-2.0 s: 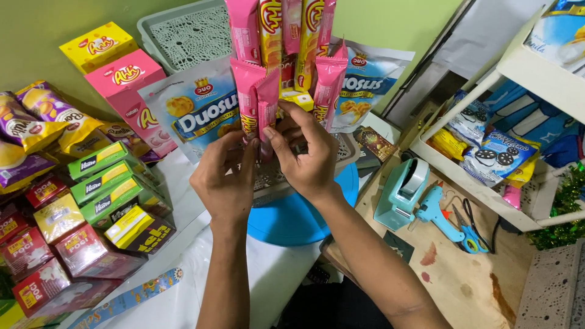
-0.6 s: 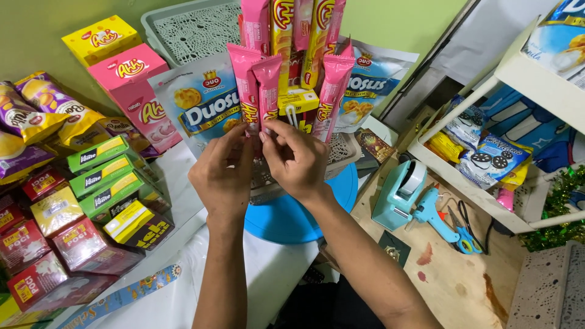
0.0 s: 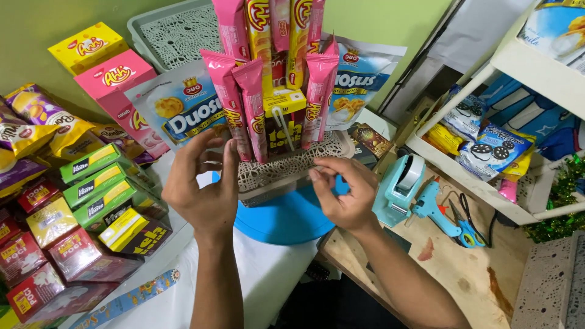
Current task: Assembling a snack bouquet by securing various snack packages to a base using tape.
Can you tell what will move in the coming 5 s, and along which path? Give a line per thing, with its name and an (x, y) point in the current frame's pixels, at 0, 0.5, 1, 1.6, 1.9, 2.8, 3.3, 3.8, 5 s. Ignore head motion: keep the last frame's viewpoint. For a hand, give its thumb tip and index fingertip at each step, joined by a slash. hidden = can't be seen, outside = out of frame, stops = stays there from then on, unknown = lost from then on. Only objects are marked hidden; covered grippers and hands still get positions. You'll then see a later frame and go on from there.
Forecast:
piece of clear tape: hidden hidden hidden (405, 195) (395, 207) (394, 207) (373, 227) (293, 188) hidden
left hand: (230, 141)/(216, 132) (412, 242)/(407, 230) (406, 197)/(396, 182) (402, 197)/(399, 183) (391, 214)/(384, 198) (381, 225)/(380, 204) (352, 244)/(371, 209) (279, 198)/(274, 159) (250, 145)/(233, 134)
right hand: (313, 170)/(316, 164) (401, 196)/(404, 188) (409, 200)/(409, 191) (393, 211)/(413, 191) (392, 210)/(418, 195) (390, 214)/(411, 194) (363, 241)/(365, 213) (304, 187)/(305, 184) (255, 136)/(263, 130)

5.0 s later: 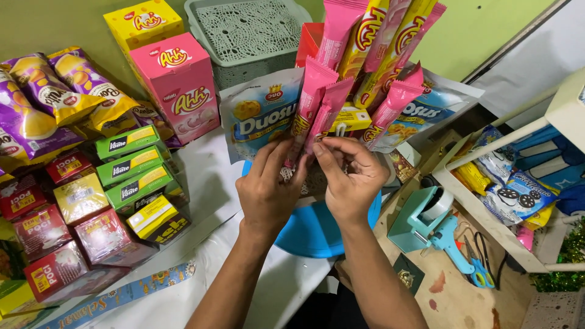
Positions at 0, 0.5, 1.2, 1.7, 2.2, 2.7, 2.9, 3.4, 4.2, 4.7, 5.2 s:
right hand: (315, 145)/(324, 140) (308, 139)/(316, 136) (307, 133)/(317, 135) (309, 131)/(319, 135) (313, 134)/(326, 134) (321, 134)/(334, 135) (322, 133)/(335, 135) (327, 131)/(334, 132) (337, 162)/(335, 147) (448, 227)/(454, 221) (439, 226)/(437, 225)

